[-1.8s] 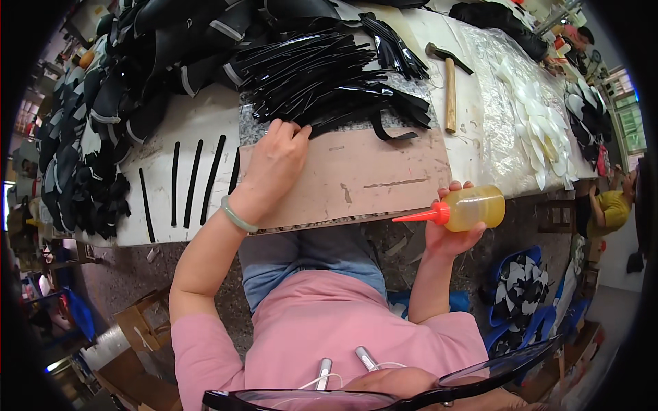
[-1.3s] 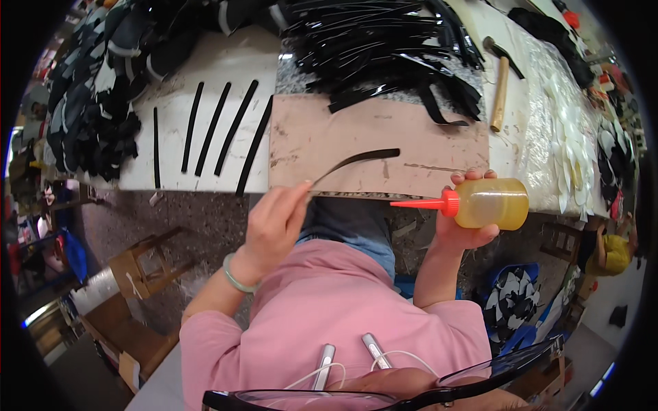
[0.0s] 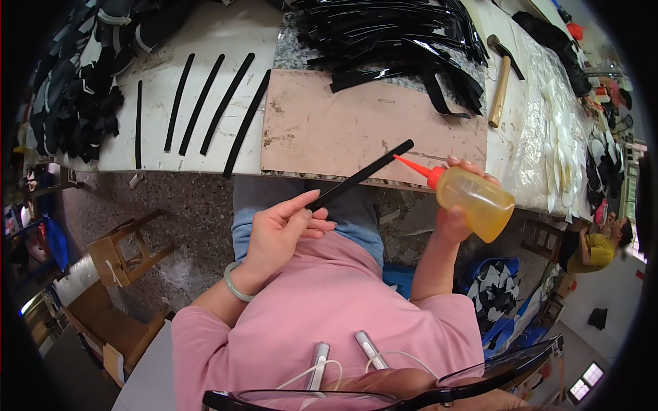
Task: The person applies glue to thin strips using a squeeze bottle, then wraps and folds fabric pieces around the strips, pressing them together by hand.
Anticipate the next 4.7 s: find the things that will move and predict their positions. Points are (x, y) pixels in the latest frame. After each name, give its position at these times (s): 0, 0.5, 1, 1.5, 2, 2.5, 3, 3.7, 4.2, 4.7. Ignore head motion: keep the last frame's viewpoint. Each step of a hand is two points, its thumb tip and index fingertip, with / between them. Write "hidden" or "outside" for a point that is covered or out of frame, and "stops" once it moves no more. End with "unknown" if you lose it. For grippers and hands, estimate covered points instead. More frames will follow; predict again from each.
glue squeeze bottle with red nozzle: (472, 201) (468, 203) (462, 206) (434, 204) (485, 178) (503, 208) (484, 199) (409, 209) (455, 170) (425, 198)
thin black strip: (361, 176) (360, 176) (361, 176) (353, 176) (160, 113) stops
thin black strip: hidden hidden hidden hidden hidden hidden (352, 139) (347, 156) stops
left hand: (306, 210)/(315, 192) (307, 211)/(316, 193) (308, 213)/(318, 194) (296, 210)/(307, 189) (148, 158)/(146, 149) (336, 93)/(339, 80) (308, 180)/(311, 177) (303, 205)/(309, 191) stops
right hand: (453, 213)/(487, 173) (450, 215)/(484, 175) (443, 219)/(478, 178) (433, 232)/(438, 168) (496, 207)/(482, 147) (511, 255)/(508, 179) (492, 247)/(489, 169) (390, 244)/(417, 176) (431, 179)/(472, 140) (402, 224)/(445, 167)

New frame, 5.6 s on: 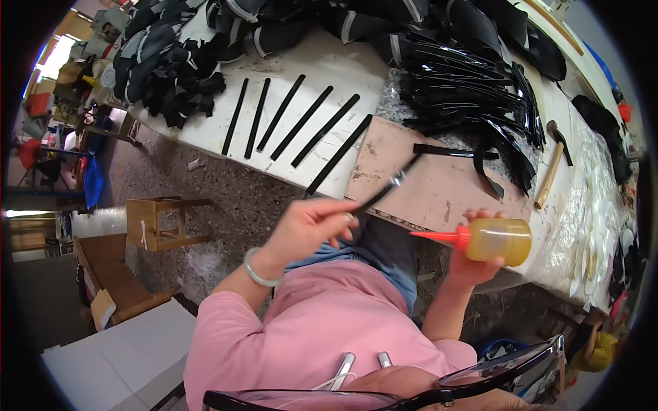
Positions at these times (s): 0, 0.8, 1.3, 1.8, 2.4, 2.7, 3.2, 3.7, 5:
glue squeeze bottle with red nozzle: (496, 241) (527, 253) (526, 265) (469, 250) (489, 248) (489, 253) (492, 251) (491, 254) (503, 242)
thin black strip: (391, 185) (319, 113) stops
thin black strip: (452, 152) (452, 152) (421, 165) (412, 211) stops
black fabric piece: (481, 171) (481, 171) (481, 171) (481, 171) (481, 171) (481, 171) (462, 197) (429, 165) (417, 162)
left hand: (345, 220)/(355, 204) (378, 158)/(382, 137) (377, 177)/(376, 168) (370, 238)/(375, 217) (368, 231)/(373, 205) (431, 184)/(431, 172) (447, 196)/(443, 186) (387, 163)/(406, 161) (362, 235)/(368, 234)
right hand: (501, 269)/(498, 213) (532, 284)/(529, 228) (527, 299)/(526, 242) (452, 289)/(484, 223) (467, 267)/(504, 225) (462, 269)/(503, 230) (462, 270)/(500, 228) (459, 271)/(498, 229) (485, 248)/(518, 217)

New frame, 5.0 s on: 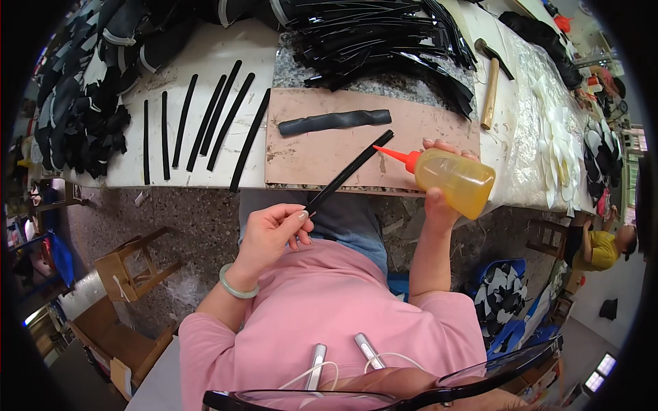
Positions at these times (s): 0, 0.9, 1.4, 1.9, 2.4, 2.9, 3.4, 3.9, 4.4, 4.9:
glue squeeze bottle with red nozzle: (452, 180) (438, 178) (475, 149) (480, 140) stops
thin black strip: (350, 172) (349, 171) (352, 171) (365, 177) (398, 173) (426, 135) (350, 156) (332, 159) (336, 152) (342, 150)
black fabric piece: (335, 121) (335, 121) (335, 121) (335, 121) (335, 121) (333, 122) (320, 160) (320, 160) (326, 157) (343, 151)
left hand: (302, 215)/(309, 211) (302, 215)/(310, 211) (304, 216)/(311, 214) (298, 212)/(311, 215) (322, 217)/(335, 221) (305, 137)/(307, 121) (275, 172)/(274, 158) (273, 173)/(275, 164) (288, 178)/(292, 171) (308, 179)/(333, 160)
right hand: (436, 190)/(465, 146) (422, 188)/(442, 149) (493, 157)/(462, 121) (479, 175)/(439, 131) (413, 173)/(396, 154) (427, 143)/(417, 136) (357, 154)/(361, 148) (334, 157)/(341, 151) (354, 148)/(358, 140) (374, 138)/(378, 130)

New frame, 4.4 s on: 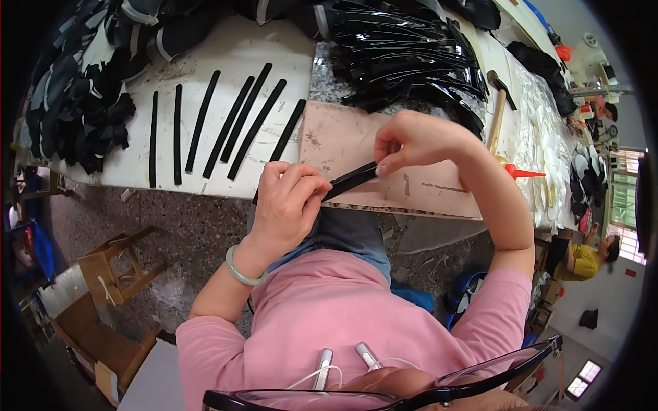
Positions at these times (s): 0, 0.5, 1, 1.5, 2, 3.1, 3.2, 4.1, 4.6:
thin black strip: (362, 172) (368, 169) (376, 164) (370, 180) (520, 76) hidden hidden hidden hidden
black fabric piece: (360, 178) (371, 171) (380, 168) (375, 182) (516, 74) hidden hidden hidden hidden
black fabric piece: hidden hidden hidden hidden hidden (569, 253) (541, 258) (366, 177) (345, 179)
left hand: (316, 195)/(323, 188) (336, 196)/(364, 181) (356, 185)/(367, 167) (358, 190)/(359, 166) (347, 164)/(338, 126) (425, 178)/(442, 191) (415, 173)/(439, 191) (291, 191)/(279, 158) (274, 212)/(249, 190)
right hand: (384, 171)/(385, 162) (399, 161)/(402, 153) (416, 147)/(422, 137) (389, 189)/(390, 180) (528, 82)/(521, 81) (541, 194)/(551, 177) (514, 202)/(519, 185) (380, 186)/(375, 172) (372, 206)/(372, 195)

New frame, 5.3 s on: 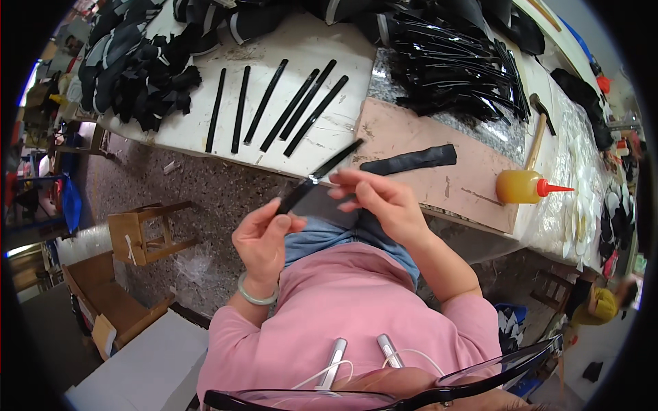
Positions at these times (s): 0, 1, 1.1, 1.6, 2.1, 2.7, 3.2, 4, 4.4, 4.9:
thin black strip: (316, 177) (390, 162) (388, 162) (390, 161) (410, 155) (427, 150) (427, 160) (456, 192) (460, 207) (448, 221)
black fabric piece: (409, 160) (409, 160) (409, 160) (390, 153) (419, 152) (439, 149) (445, 150) (510, 205) (510, 231) (498, 243)
black fabric piece: hidden hidden hidden hidden hidden hidden hidden (420, 156) (402, 161) (402, 161)
left hand: (284, 219)/(279, 198) (354, 169)/(357, 162) (353, 169)/(357, 162) (362, 172)/(361, 162) (374, 173)/(396, 162) (416, 166)/(419, 157) (443, 146)/(442, 137) (433, 184)/(439, 179) (434, 206)/(434, 199) (423, 226)/(425, 218)
right hand: (363, 185)/(343, 174) (401, 168)/(409, 165) (399, 167)/(407, 165) (404, 167)/(412, 164) (429, 155)/(435, 155) (448, 148)/(450, 147) (463, 168)/(468, 159) (474, 214)/(483, 206) (468, 215)/(473, 204) (451, 224)/(454, 173)

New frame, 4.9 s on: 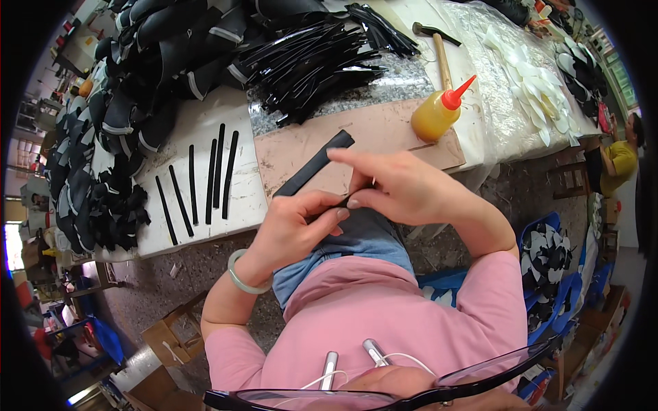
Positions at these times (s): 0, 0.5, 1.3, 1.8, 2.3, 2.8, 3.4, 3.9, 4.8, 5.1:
thin black strip: (342, 202) (439, 112) hidden hidden hidden hidden hidden hidden hidden hidden
thin black strip: (229, 175) (229, 175) (229, 175) (311, 145) (315, 175) (309, 179) (321, 162) (322, 159) (314, 166) (489, 20)
black fabric piece: (342, 202) (439, 115) hidden hidden hidden hidden hidden hidden hidden hidden
black fabric piece: (314, 165) (314, 165) (314, 165) (314, 165) (314, 165) (308, 185) (325, 164) (327, 161) (313, 166) (490, 22)
left hand: (341, 216)/(344, 208) (293, 218)/(299, 205) (227, 220)/(224, 219) (312, 226)/(305, 218) (275, 201)/(273, 195) (281, 199)/(276, 195) (289, 198)/(308, 176) (305, 186)/(315, 169) (299, 186)/(296, 178) (291, 185)/(280, 167)
right hand: (363, 200)/(333, 156) (491, 98)/(478, 72) (499, 68)/(487, 59) (304, 162)/(293, 155) (316, 172)/(321, 166) (311, 173)/(320, 169) (336, 143)/(340, 140) (339, 142)/(349, 124) (333, 166)/(326, 160) (483, 34)/(479, 13)

